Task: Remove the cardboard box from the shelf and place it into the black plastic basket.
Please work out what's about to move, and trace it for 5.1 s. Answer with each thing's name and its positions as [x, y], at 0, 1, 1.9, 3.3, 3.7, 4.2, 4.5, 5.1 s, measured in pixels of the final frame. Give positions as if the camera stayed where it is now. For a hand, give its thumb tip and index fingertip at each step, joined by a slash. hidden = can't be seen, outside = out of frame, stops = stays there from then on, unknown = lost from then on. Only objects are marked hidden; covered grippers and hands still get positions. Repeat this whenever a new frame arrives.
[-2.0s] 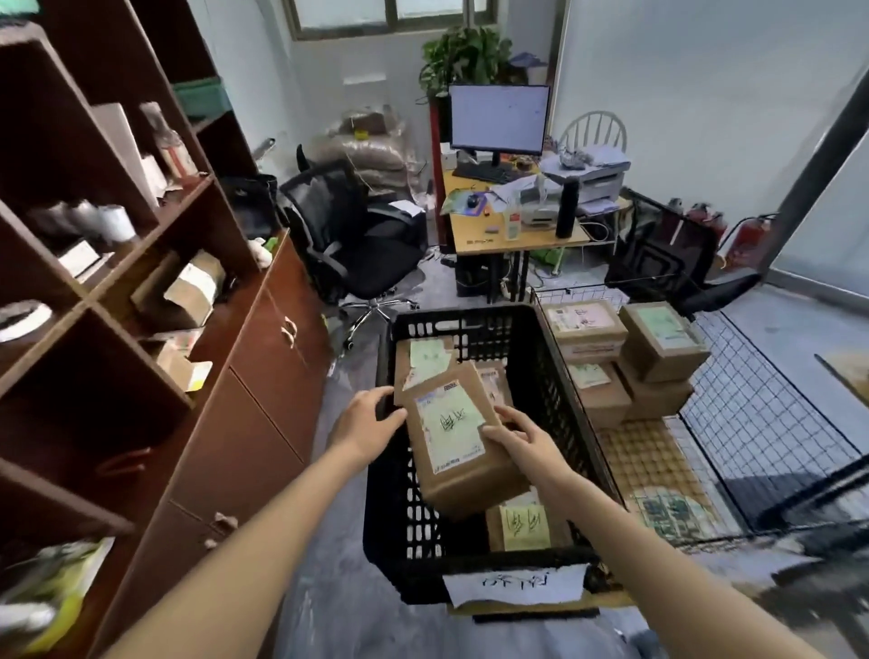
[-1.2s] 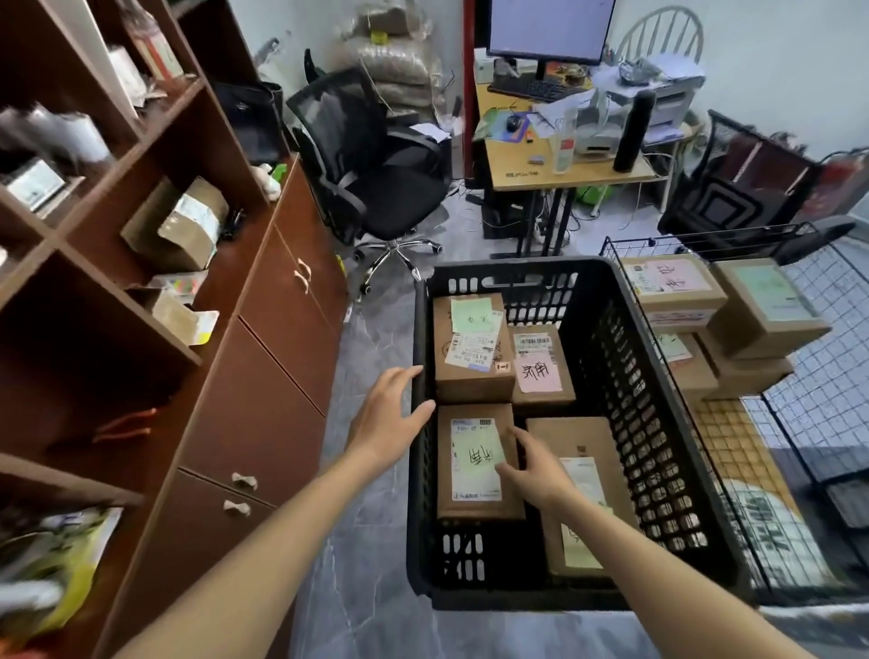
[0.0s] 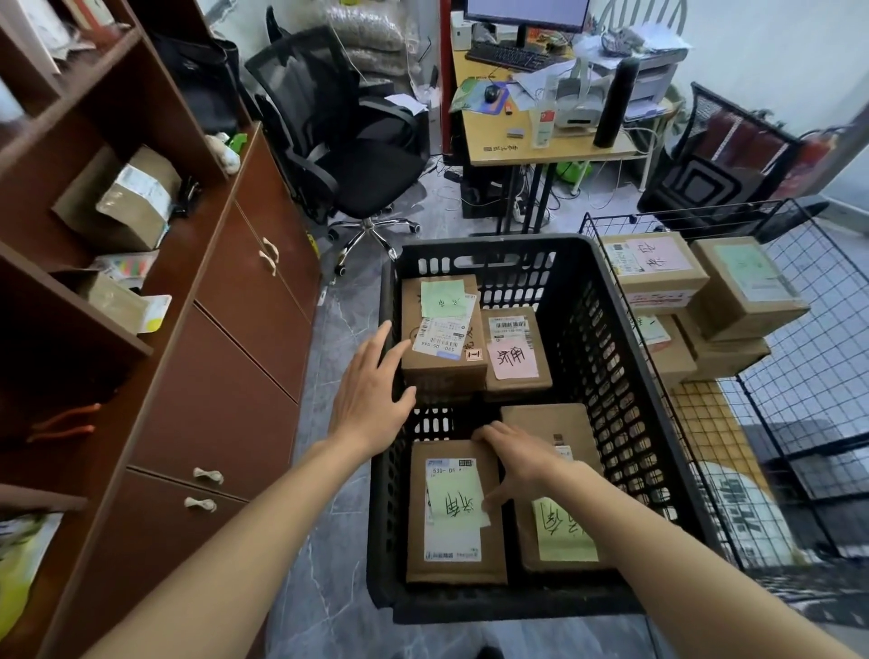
small cardboard box with pink note: [513, 349] [513, 349] [510, 344] [532, 343] [545, 344] [571, 471] [578, 488] [564, 495]
left hand: [413, 385]/[404, 336] [413, 385]/[403, 338] [412, 386]/[405, 339] [464, 379]/[460, 326] [471, 365]/[462, 316] [470, 397]/[464, 341] [444, 390]/[440, 336] [375, 323]/[366, 289]
right hand: [482, 505]/[472, 433] [508, 463]/[505, 401] [480, 382]/[517, 339] [510, 367]/[534, 310] [537, 384]/[556, 310] [538, 535]/[587, 432] [509, 428]/[563, 371] [394, 346]/[445, 300]

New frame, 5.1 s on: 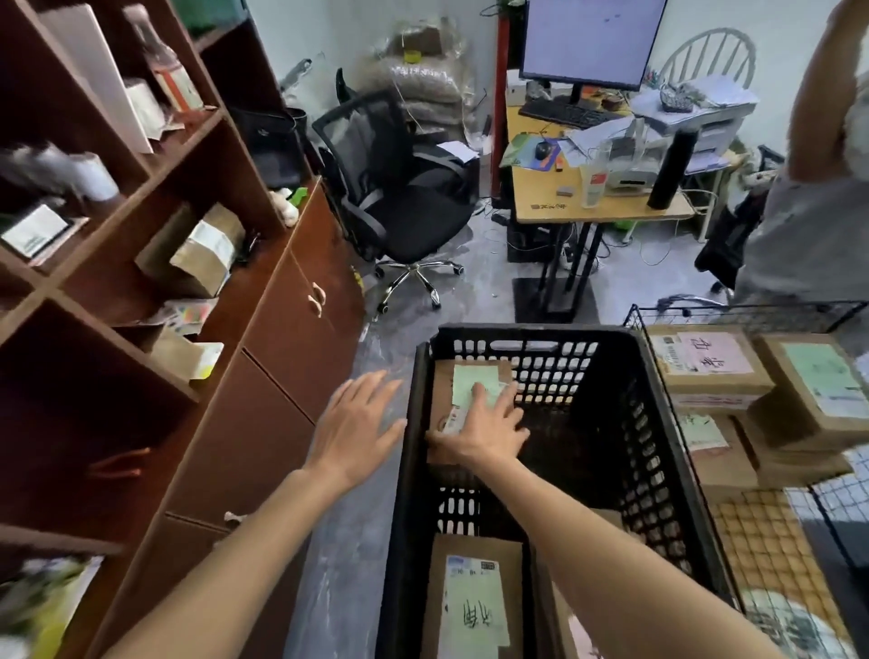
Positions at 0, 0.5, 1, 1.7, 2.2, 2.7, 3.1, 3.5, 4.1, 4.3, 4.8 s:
small cardboard box with pink note: [577, 628] [577, 628] [577, 628] [577, 628] [577, 628] [577, 628] [577, 628] [577, 628] [599, 607] [598, 615] [562, 536]
cardboard box with green note and skewed white label: [470, 405] [484, 411] [514, 413] [552, 417] [550, 425] [546, 422] [552, 422] stops
left hand: [403, 416]/[398, 378] [462, 406]/[461, 363] [491, 444]/[488, 376] [537, 458]/[518, 394] [534, 456]/[520, 397] [527, 449]/[519, 404] [508, 477]/[511, 407] [498, 499]/[507, 434] [569, 578]/[544, 509] [595, 637]/[551, 539] [565, 549]/[516, 469]
right hand: [422, 434]/[478, 385] [456, 464]/[487, 387] [516, 457]/[558, 393] [571, 446]/[588, 390] [559, 455]/[578, 404] [552, 454]/[572, 405] [549, 456]/[567, 418] [550, 503]/[566, 468] [583, 570]/[612, 495] [597, 618]/[631, 519] [562, 546]/[613, 457]

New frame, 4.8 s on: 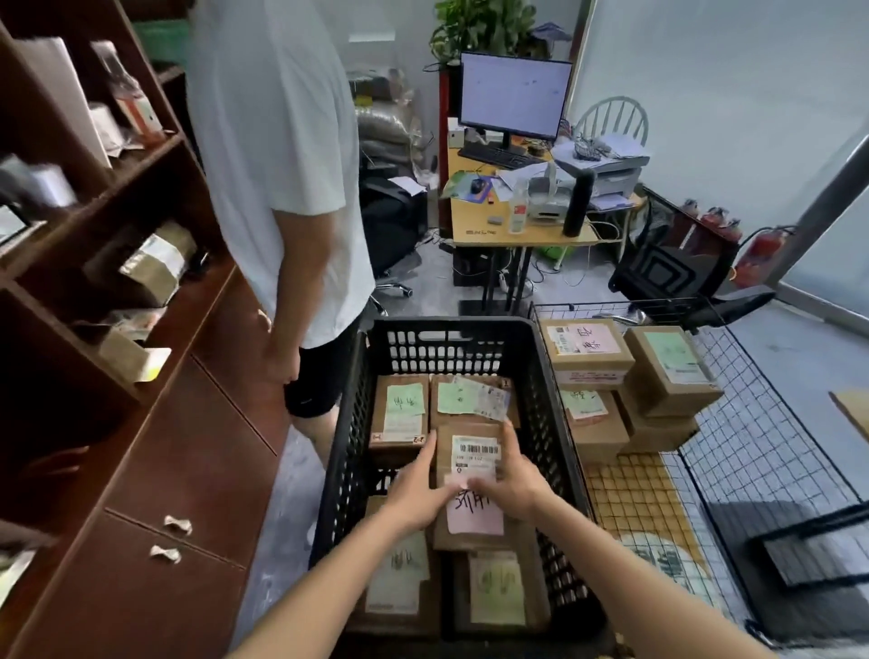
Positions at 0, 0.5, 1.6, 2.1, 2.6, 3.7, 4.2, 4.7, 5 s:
flat cardboard box with green note: [399, 573] [399, 573] [399, 573] [399, 573] [399, 573] [399, 573] [401, 561] [406, 518] [408, 510]
small cardboard box with pink note: [474, 486] [421, 407] [403, 389] stops
long cardboard box with yellow note: [498, 577] [498, 577] [498, 577] [498, 556] [496, 544] [493, 501] [495, 493] stops
left hand: [467, 482]/[432, 427] [403, 407]/[385, 362] [391, 430]/[403, 378] [454, 517]/[451, 457] [471, 532]/[456, 464] [439, 524]/[429, 459] [391, 599]/[401, 501] [398, 555]/[407, 464] [414, 537]/[411, 462]
right hand: [466, 481]/[508, 413] [427, 411]/[448, 375] [431, 436]/[444, 375] [479, 535]/[478, 460] [501, 567]/[488, 465] [482, 569]/[468, 473] [424, 587]/[423, 492] [425, 544]/[429, 455] [426, 539]/[426, 460]

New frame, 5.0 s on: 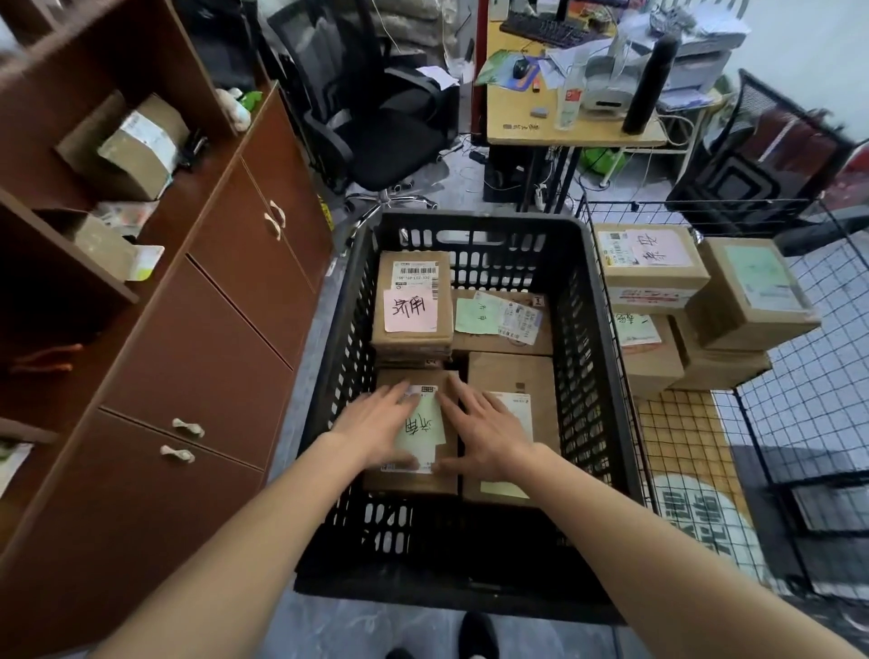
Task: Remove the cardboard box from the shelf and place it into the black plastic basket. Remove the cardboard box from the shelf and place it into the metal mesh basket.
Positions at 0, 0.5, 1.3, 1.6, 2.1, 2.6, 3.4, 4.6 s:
left hand: [419, 463]/[420, 381] [376, 475]/[411, 391] [439, 376]/[434, 296] [504, 363]/[503, 252] unknown
right hand: [432, 465]/[437, 380] [431, 496]/[436, 391] [497, 404]/[514, 296] [572, 418]/[635, 280] unknown

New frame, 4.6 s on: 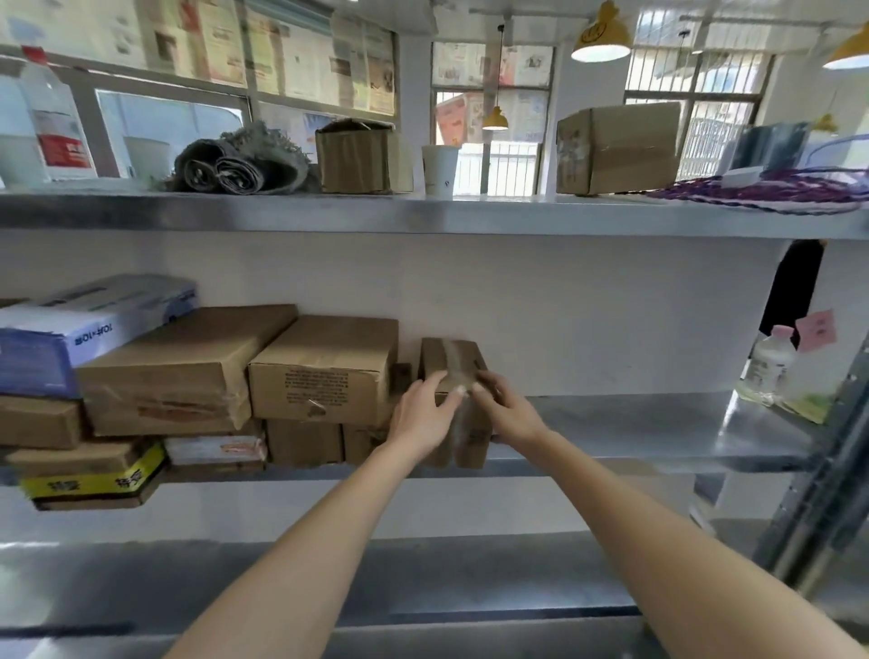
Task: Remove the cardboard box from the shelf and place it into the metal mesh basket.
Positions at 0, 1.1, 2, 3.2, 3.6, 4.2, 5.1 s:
taped cardboard box with flower drawing: [455, 401] [589, 407] [234, 440] hidden hidden outside hidden
left hand: [460, 385]/[445, 369] [551, 431]/[533, 389] [239, 500]/[151, 448] unknown
right hand: [472, 383]/[477, 370] [619, 477]/[614, 391] [305, 523]/[343, 377] outside outside outside unknown

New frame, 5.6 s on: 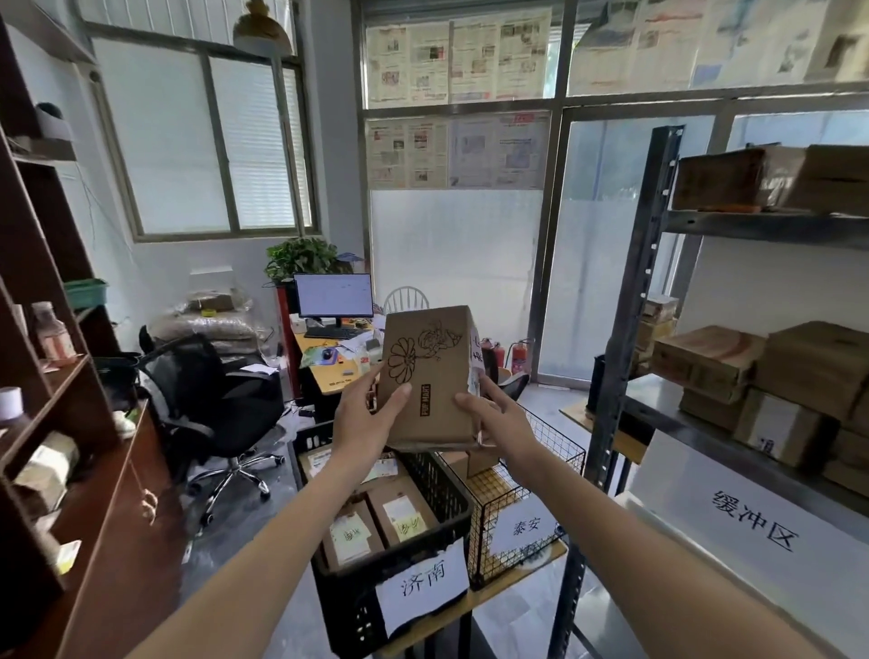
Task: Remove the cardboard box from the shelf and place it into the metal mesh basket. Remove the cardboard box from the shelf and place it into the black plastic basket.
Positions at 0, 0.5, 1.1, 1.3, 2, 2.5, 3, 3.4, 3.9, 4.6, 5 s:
taped cardboard box with flower drawing: [432, 378] [480, 383] [505, 423] [496, 444] [467, 488] [455, 495] [456, 492] [461, 494] [461, 494] hidden hidden
left hand: [407, 382]/[381, 358] [436, 388]/[418, 375] [462, 406]/[447, 395] [451, 419]/[439, 409] [441, 433]/[432, 423] [439, 435]/[431, 429] [439, 434]/[430, 433] [444, 443]/[435, 434] [482, 408]/[474, 390] [836, 416]/[823, 368] unknown
right hand: [458, 400]/[478, 372] [496, 395]/[512, 371] [512, 424]/[517, 402] [500, 442]/[504, 426] [465, 485]/[472, 472] [468, 507]/[455, 476] [474, 507]/[457, 477] [477, 491]/[465, 461] [510, 427]/[516, 405] outside unknown

